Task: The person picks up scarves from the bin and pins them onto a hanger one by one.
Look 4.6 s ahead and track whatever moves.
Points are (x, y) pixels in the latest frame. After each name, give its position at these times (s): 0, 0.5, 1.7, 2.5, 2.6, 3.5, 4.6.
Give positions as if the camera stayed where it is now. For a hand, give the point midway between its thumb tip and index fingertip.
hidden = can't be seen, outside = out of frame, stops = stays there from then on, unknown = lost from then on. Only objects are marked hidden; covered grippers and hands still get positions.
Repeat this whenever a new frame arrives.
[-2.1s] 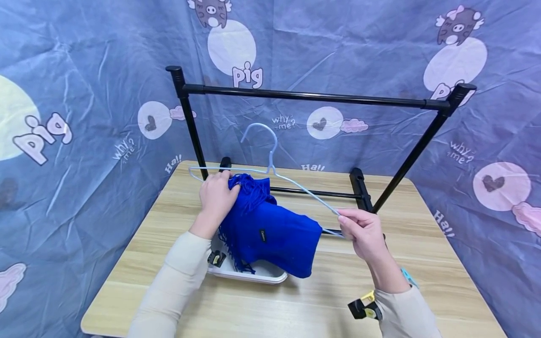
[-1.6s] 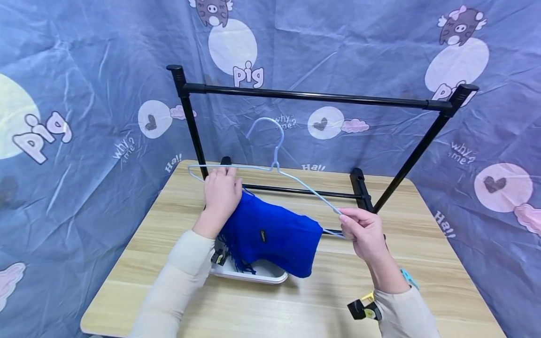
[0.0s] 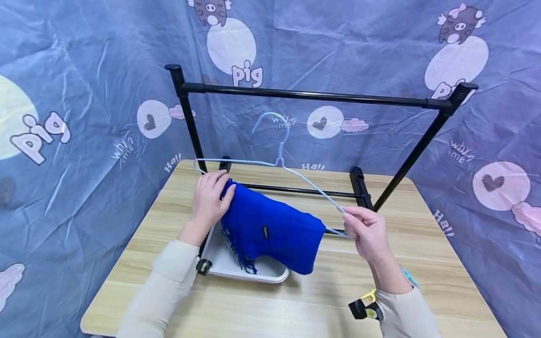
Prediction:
blue fringed scarf: (272, 229) (272, 226) (253, 218) (250, 210) (247, 209) (253, 213) (258, 217)
light blue wire hanger: (280, 164) (281, 162) (296, 160) (286, 158) stops
left hand: (235, 181) (235, 199) (223, 175) (274, 206) (302, 217) (299, 205) (297, 209)
right hand: (353, 217) (353, 215) (364, 213) (361, 215) (359, 215) (352, 213) (359, 212)

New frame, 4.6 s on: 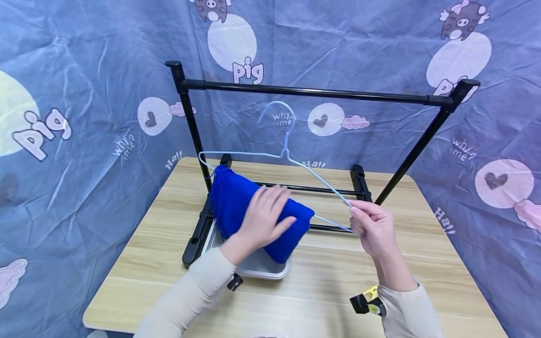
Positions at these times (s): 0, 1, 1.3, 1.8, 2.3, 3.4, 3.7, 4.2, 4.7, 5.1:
blue fringed scarf: (258, 214) (268, 224) (267, 223) (265, 221) (265, 224) (267, 227) (268, 229) (270, 229) (271, 222) (270, 216)
light blue wire hanger: (285, 155) (280, 160) (282, 160) (284, 158) (283, 160) (295, 159) (294, 162) (298, 164) (297, 157) (290, 147)
left hand: (297, 206) (278, 202) (261, 192) (215, 165) (216, 158) (217, 166) (217, 170) (218, 172) (212, 168) (207, 165)
right hand: (360, 210) (357, 210) (359, 209) (361, 209) (362, 208) (362, 203) (362, 204) (364, 204) (377, 198) (393, 202)

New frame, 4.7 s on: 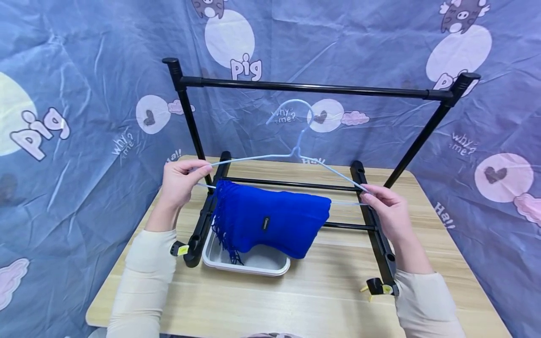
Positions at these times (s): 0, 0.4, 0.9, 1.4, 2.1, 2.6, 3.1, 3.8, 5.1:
blue fringed scarf: (270, 220) (269, 214) (264, 204) (261, 202) (263, 202) (262, 204) (263, 204) (266, 204) (274, 205)
light blue wire hanger: (296, 154) (289, 144) (279, 134) (275, 132) (277, 132) (278, 134) (279, 135) (284, 135) (298, 133)
yellow clothespin: (365, 288) (365, 288) (365, 288) (366, 289) (357, 279) (354, 278) (354, 273) (323, 227) (239, 167)
left hand: (211, 166) (206, 163) (201, 159) (199, 159) (201, 158) (201, 160) (202, 160) (207, 159) (219, 158)
right hand: (376, 194) (392, 198) (373, 260) (371, 295) (364, 285) (363, 284) (356, 276) (330, 227) (253, 160)

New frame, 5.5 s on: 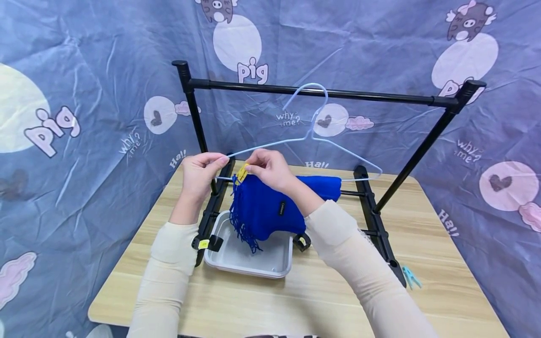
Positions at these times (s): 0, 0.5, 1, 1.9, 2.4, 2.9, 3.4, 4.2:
light blue wire hanger: (309, 137) (312, 141) (311, 140) (304, 138) (298, 134) stops
turquoise clothespin: (411, 277) (411, 277) (411, 277) (411, 277) (411, 277) (411, 274) (412, 275) (420, 235)
right hand: (250, 166) (247, 172) (253, 169) (394, 225) (430, 262) (423, 277) (430, 286) (440, 240)

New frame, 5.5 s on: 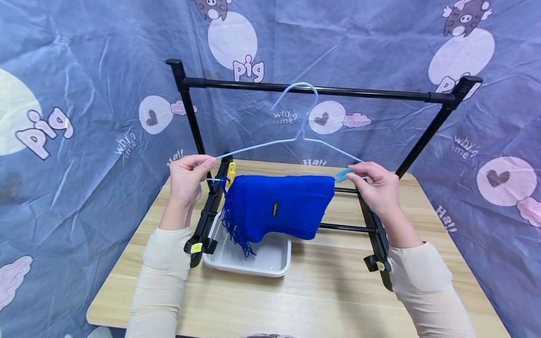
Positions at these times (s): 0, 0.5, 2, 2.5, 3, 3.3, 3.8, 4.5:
blue fringed scarf: (277, 207) (277, 212) (278, 211) (283, 212) (288, 210) (294, 208) (323, 196) (381, 188)
light blue wire hanger: (300, 138) (302, 142) (295, 136) (303, 133) (311, 131) (319, 132) (364, 123) (431, 129)
yellow clothespin: (231, 173) (232, 175) (227, 174) (233, 170) (241, 165) (249, 160) (298, 138) (381, 134)
turquoise clothespin: (344, 175) (338, 181) (340, 180) (347, 185) (355, 188) (359, 192) (384, 196) (420, 195)
left hand: (216, 160) (216, 160) (211, 158) (223, 151) (232, 145) (237, 142) (245, 163) (244, 189)
right hand: (357, 173) (347, 176) (374, 166) (383, 173) (396, 175) (403, 182) (434, 193) (458, 197)

